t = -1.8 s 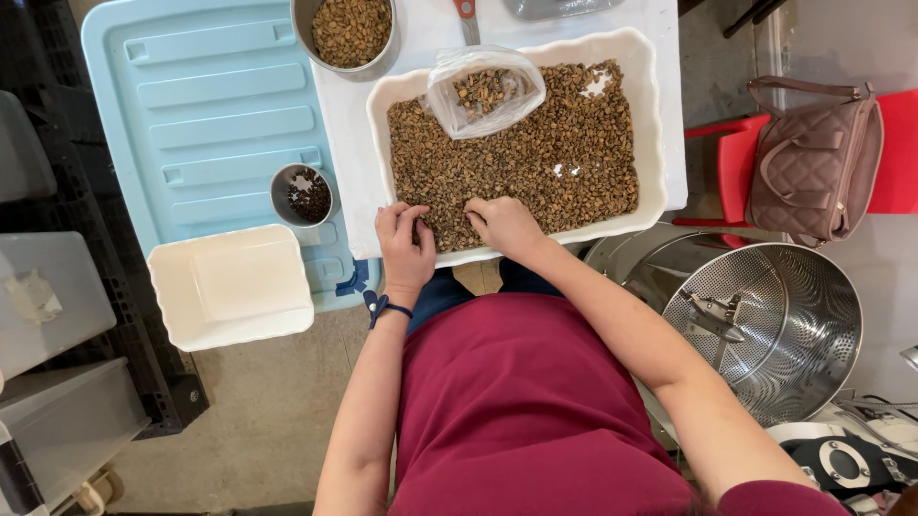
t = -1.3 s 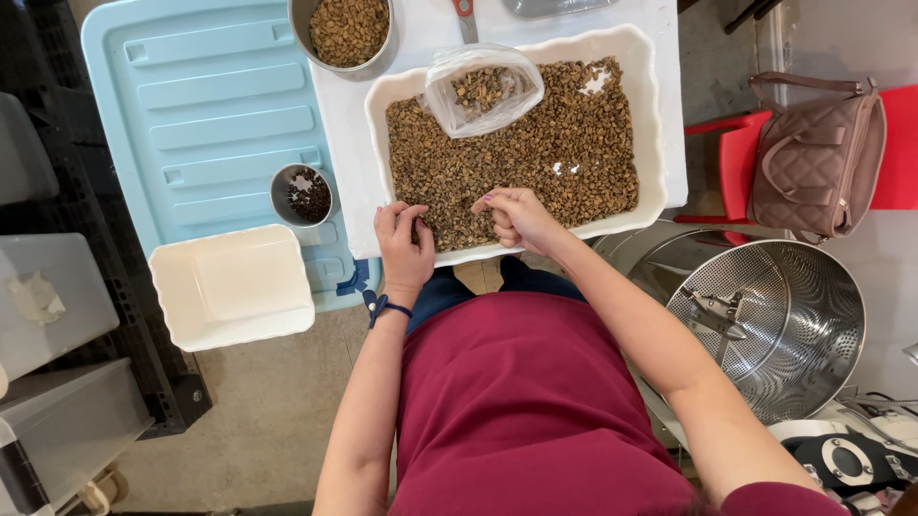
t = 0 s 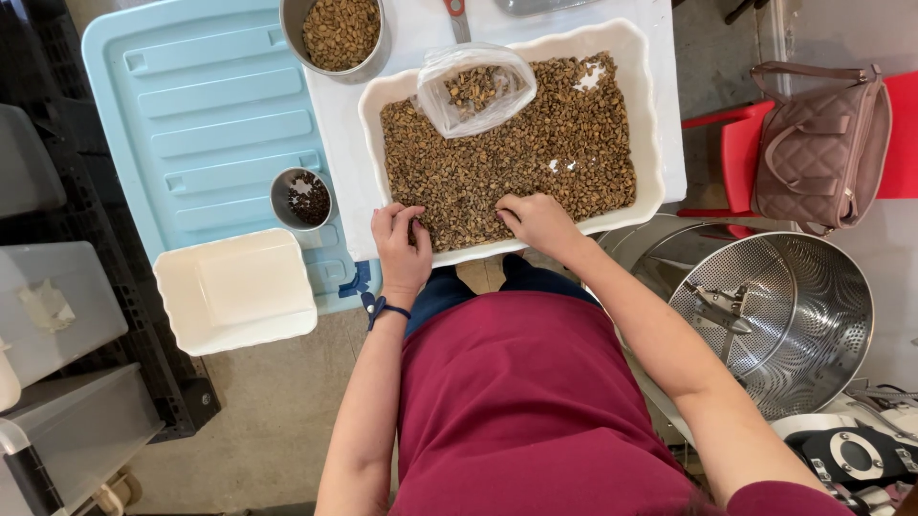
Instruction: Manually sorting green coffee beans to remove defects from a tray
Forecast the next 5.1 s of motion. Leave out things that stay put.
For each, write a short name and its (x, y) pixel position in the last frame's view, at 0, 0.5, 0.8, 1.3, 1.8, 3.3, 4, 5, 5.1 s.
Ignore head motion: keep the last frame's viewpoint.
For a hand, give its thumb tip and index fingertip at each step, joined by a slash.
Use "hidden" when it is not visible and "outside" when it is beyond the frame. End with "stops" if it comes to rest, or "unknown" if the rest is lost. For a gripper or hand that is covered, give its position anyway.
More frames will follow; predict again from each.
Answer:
small handful of coffee beans: hidden hidden hidden hidden hidden hidden (559, 198) (533, 203) (531, 203)
right hand: (504, 212)/(498, 211) (535, 203)/(528, 215) (526, 221)/(512, 219) (529, 195)/(524, 207) (505, 225)/(500, 223) (599, 199)/(592, 197) (570, 204)/(558, 202) (549, 193)/(544, 206) (540, 204)/(531, 205)

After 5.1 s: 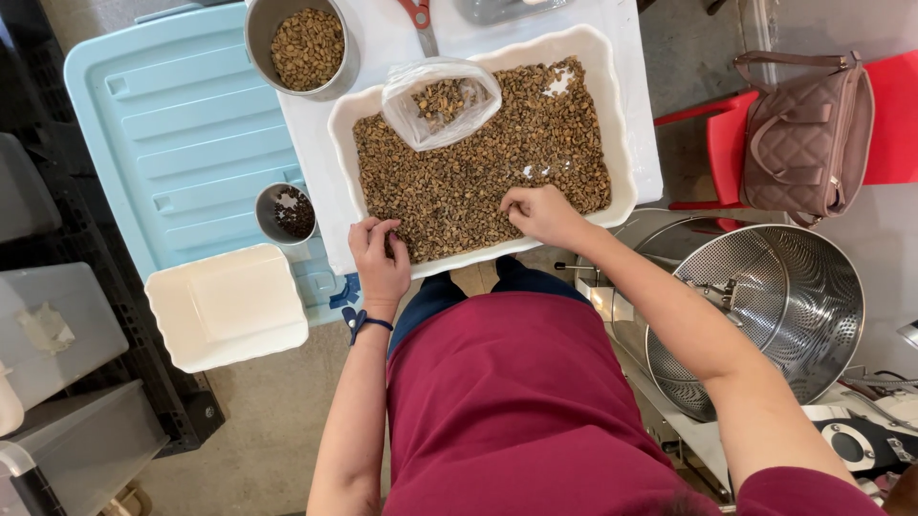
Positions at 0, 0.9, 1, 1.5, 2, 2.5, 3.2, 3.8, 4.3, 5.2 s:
small handful of coffee beans: (505, 214) (507, 207) (508, 206) (509, 203) (520, 192) (535, 183) (504, 190) (477, 197) (473, 202) hidden
right hand: (514, 214)/(505, 215) (518, 199)/(511, 217) (512, 201)/(507, 217) (521, 207)/(506, 205) (528, 196)/(520, 195) (542, 191)/(533, 190) (482, 200)/(475, 192) (479, 199)/(475, 196) (470, 197)/(469, 197) (294, 10)/(296, 20)

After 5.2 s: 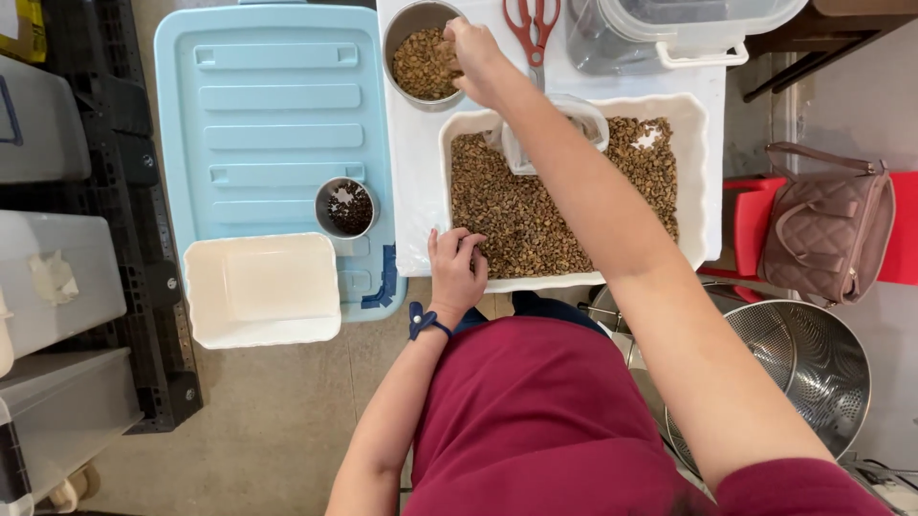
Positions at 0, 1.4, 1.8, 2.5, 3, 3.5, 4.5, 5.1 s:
small handful of coffee beans: hidden hidden hidden hidden (598, 196) (608, 204) (620, 230) (614, 231)
right hand: (447, 28)/(438, 36) (545, 232)/(534, 209) (628, 197)/(629, 197) (593, 201)/(595, 200) (597, 200)/(596, 200) (619, 193)/(602, 199) (622, 237)/(612, 233) (617, 234)/(614, 232)

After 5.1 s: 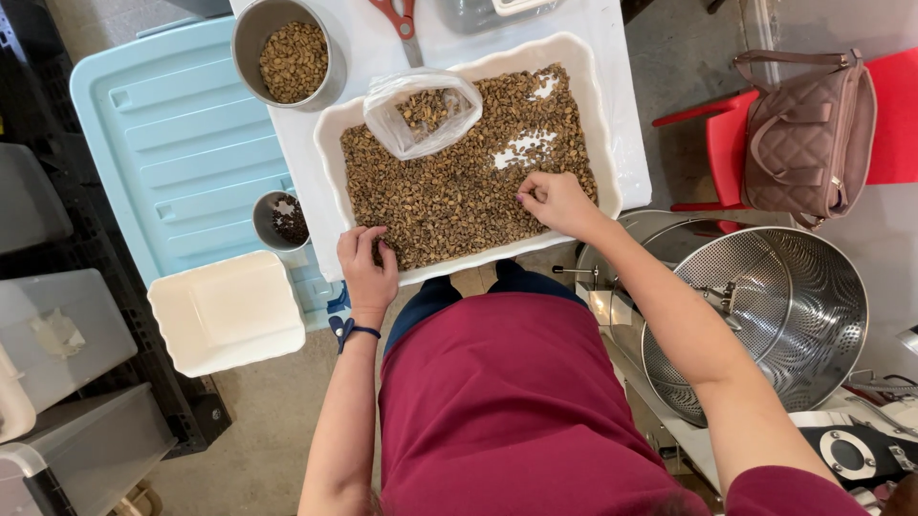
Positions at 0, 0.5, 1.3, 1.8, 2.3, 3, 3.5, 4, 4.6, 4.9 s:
small handful of coffee beans: (522, 196) (512, 188) (514, 213) (513, 220) hidden hidden hidden hidden hidden hidden
right hand: (525, 199)/(523, 198) (524, 180)/(513, 188) (522, 215)/(510, 216) (514, 224)/(511, 223) (527, 208)/(523, 221) (506, 230)/(514, 229) (501, 213)/(497, 220) (490, 218)/(484, 212) (493, 205)/(494, 209) (501, 204)/(493, 216)

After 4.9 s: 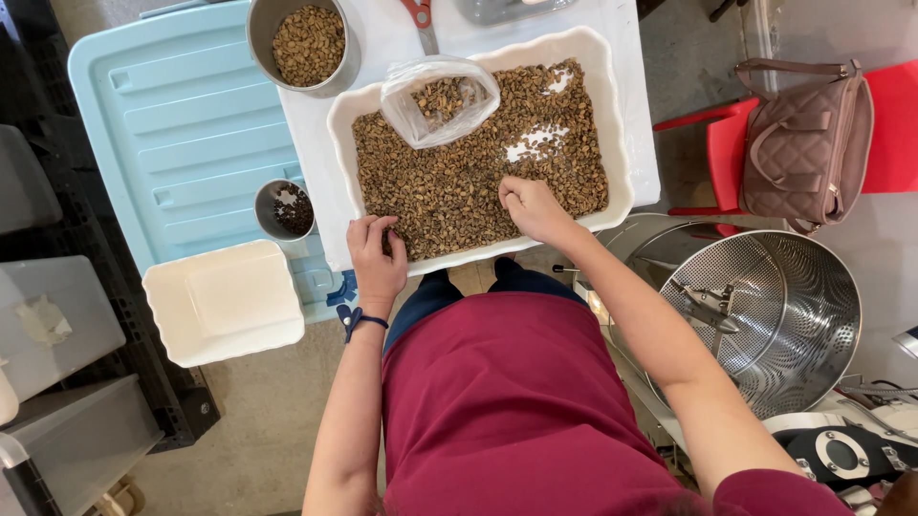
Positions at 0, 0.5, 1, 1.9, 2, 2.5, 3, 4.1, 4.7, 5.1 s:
small handful of coffee beans: hidden (487, 191) (490, 189) (471, 185) (469, 184) (458, 181) hidden hidden (478, 150) (473, 152)
right hand: (513, 197)/(504, 210) (496, 198)/(485, 192) (493, 189)/(488, 193) (500, 184)/(490, 188) (496, 182)/(482, 194) (462, 187)/(451, 184) (502, 173)/(490, 186) (518, 144)/(515, 151) (479, 154)/(471, 144) (483, 152)/(480, 149)

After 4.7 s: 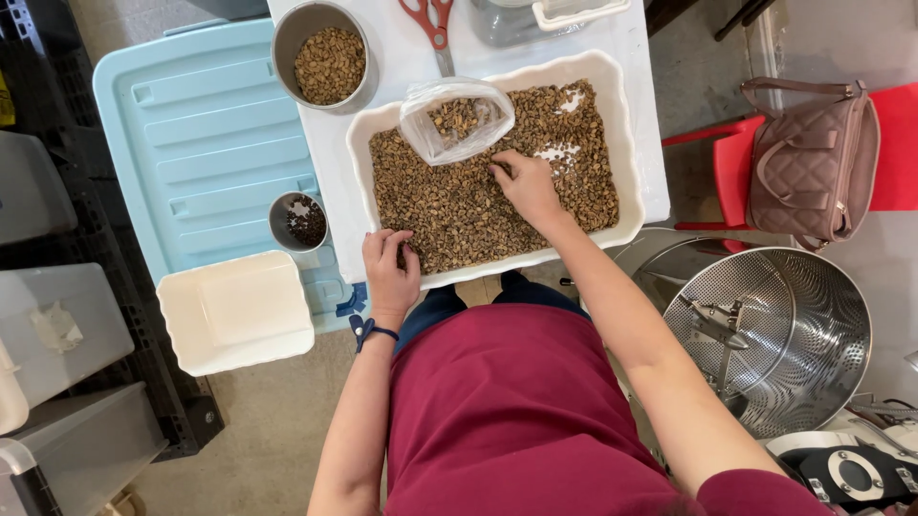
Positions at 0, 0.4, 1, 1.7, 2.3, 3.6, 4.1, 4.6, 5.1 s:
small handful of coffee beans: (493, 165) (488, 167) (480, 170) (478, 173) (477, 175) hidden hidden (457, 205) (469, 222)
right hand: (494, 169)/(487, 159) (497, 167)/(495, 164) (483, 178)/(474, 171) (511, 164)/(501, 175) (477, 185)/(471, 178) (451, 205)/(443, 195) (449, 205)/(443, 201) (457, 204)/(456, 209) (470, 222)/(463, 229)

